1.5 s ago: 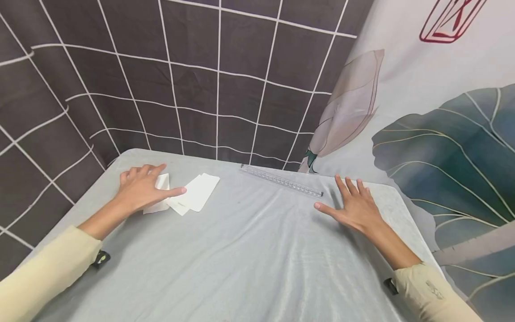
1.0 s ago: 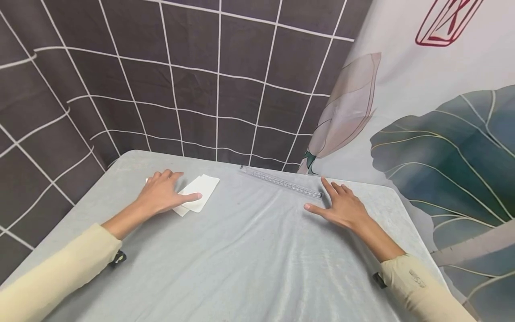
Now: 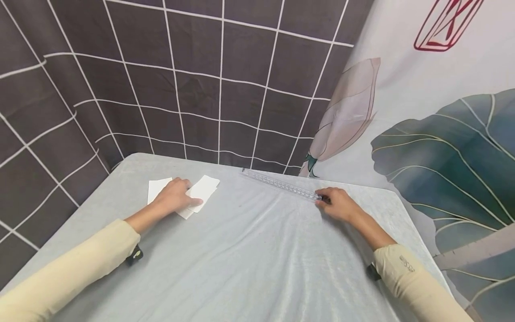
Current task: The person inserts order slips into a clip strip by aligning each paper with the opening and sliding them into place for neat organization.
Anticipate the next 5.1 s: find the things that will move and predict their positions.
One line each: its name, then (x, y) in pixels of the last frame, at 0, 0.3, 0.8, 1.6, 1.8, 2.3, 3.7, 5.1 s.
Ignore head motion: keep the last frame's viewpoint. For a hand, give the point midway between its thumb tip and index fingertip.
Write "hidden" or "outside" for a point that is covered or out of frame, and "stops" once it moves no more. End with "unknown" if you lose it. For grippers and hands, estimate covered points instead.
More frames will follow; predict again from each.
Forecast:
white paper order slip: (201, 192) (199, 193) (197, 191) (197, 185) (199, 184) (206, 184) (223, 181) (235, 183)
left hand: (198, 197) (194, 193) (189, 187) (187, 185) (191, 185) (199, 184) (218, 181) (229, 183)

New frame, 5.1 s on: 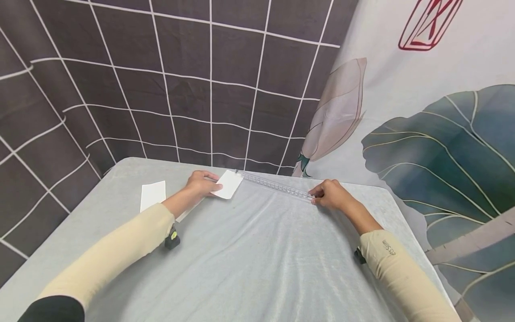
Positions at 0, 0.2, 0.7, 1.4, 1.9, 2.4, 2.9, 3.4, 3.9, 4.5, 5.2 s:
white paper order slip: (228, 184) (230, 185) (232, 186) (239, 188) (240, 189) (243, 189) (245, 190) (247, 191) (252, 192) (258, 195) (263, 197)
left hand: (222, 185) (225, 185) (228, 183) (235, 183) (238, 184) (242, 184) (243, 185) (246, 185) (250, 187) (257, 189) (261, 191)

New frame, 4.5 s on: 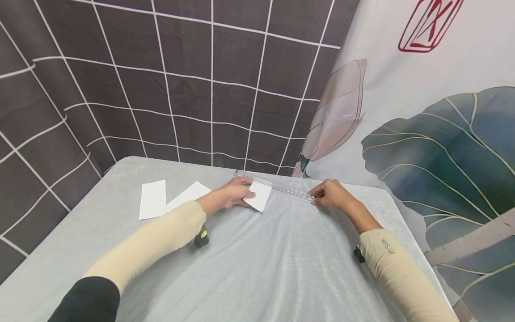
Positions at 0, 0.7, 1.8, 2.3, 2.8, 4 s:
white paper order slip: (258, 195) (263, 197) (272, 200) (275, 201) (278, 202) (287, 206)
left hand: (257, 189) (261, 191) (270, 194) (273, 196) (276, 197) (285, 200)

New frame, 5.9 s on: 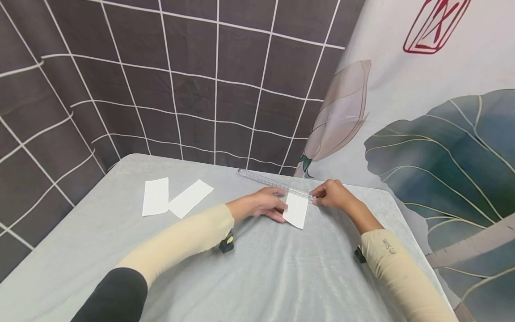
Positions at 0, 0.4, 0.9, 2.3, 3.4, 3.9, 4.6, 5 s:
left hand: (290, 202) (282, 203) (272, 199) (241, 197) (215, 192) (204, 190) (191, 184) (184, 182)

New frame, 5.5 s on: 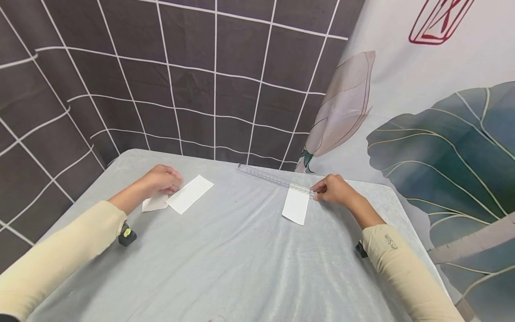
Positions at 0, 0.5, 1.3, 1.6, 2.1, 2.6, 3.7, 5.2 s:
white paper order slip: (190, 194) (192, 194) (196, 191) (199, 191) (203, 186) (209, 184) (225, 180) (235, 178)
left hand: (182, 183) (186, 189) (193, 186) (195, 184) (199, 180) (205, 179) (219, 177) (229, 176)

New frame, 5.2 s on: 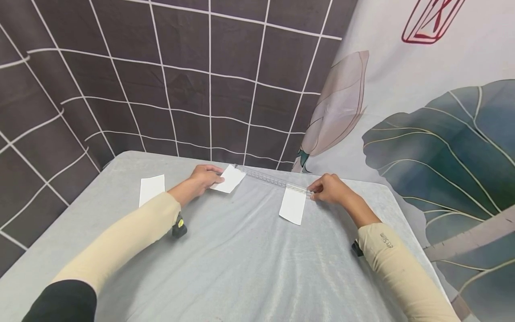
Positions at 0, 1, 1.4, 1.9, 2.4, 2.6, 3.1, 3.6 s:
white paper order slip: (229, 179) (235, 183) (237, 182) (241, 183) (242, 183) (243, 184) (244, 185) (247, 186)
left hand: (226, 177) (233, 177) (236, 178) (239, 178) (241, 177) (242, 178) (244, 178) (247, 181)

